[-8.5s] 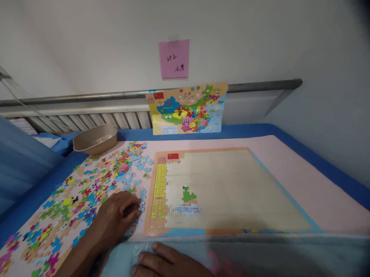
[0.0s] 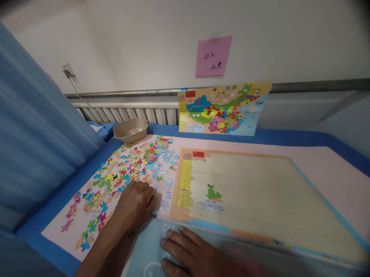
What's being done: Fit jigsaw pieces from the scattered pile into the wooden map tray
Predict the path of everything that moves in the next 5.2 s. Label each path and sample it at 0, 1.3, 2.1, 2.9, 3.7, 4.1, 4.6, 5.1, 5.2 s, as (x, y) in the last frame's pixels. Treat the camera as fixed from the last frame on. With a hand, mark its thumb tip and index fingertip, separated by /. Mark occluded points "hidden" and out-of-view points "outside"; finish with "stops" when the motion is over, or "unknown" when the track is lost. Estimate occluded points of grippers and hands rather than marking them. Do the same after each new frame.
left hand: (152, 192)/(149, 202) (152, 200)/(155, 201) (146, 200)/(150, 202) (145, 193)/(147, 197) (98, 208)/(105, 210) (111, 219)/(118, 222) (133, 217)/(138, 214) stops
right hand: (173, 274)/(163, 263) (173, 272)/(162, 262) (172, 272)/(163, 262) (172, 274)/(163, 265) (164, 265)/(168, 264) outside/(136, 276) outside outside/(134, 275) outside

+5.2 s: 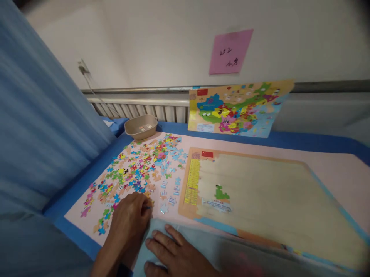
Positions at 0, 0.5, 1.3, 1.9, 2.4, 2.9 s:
orange and blue jigsaw piece: hidden (154, 201) (170, 202) (172, 201) (170, 203) (181, 203)
left hand: (143, 207)/(146, 208) (149, 203)/(151, 205) (167, 201)/(166, 197) (170, 201)/(167, 196) (173, 204)/(165, 205) unknown
right hand: (149, 271)/(145, 263) (146, 274)/(145, 255) (148, 264)/(147, 247) (151, 256)/(147, 245) (183, 214)/(181, 208) (186, 208)/(183, 203)

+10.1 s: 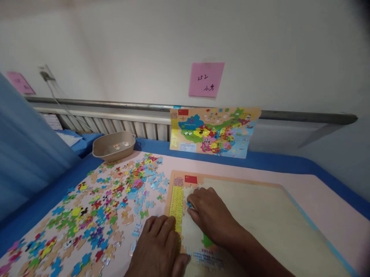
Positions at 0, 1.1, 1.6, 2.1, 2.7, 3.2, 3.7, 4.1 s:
left hand: (187, 247)/(179, 238) (189, 252)/(180, 241) (189, 254)/(179, 241) (190, 253)/(180, 240) (189, 251)/(181, 238) (191, 251)/(180, 238) (177, 234)/(175, 234) (192, 249)/(178, 237)
right hand: (190, 207)/(192, 210) (197, 212)/(192, 216) (195, 213)/(191, 217) (192, 207)/(191, 211) (190, 206)/(192, 211) (194, 206)/(194, 211) (192, 208)/(191, 210) (196, 204)/(195, 210)

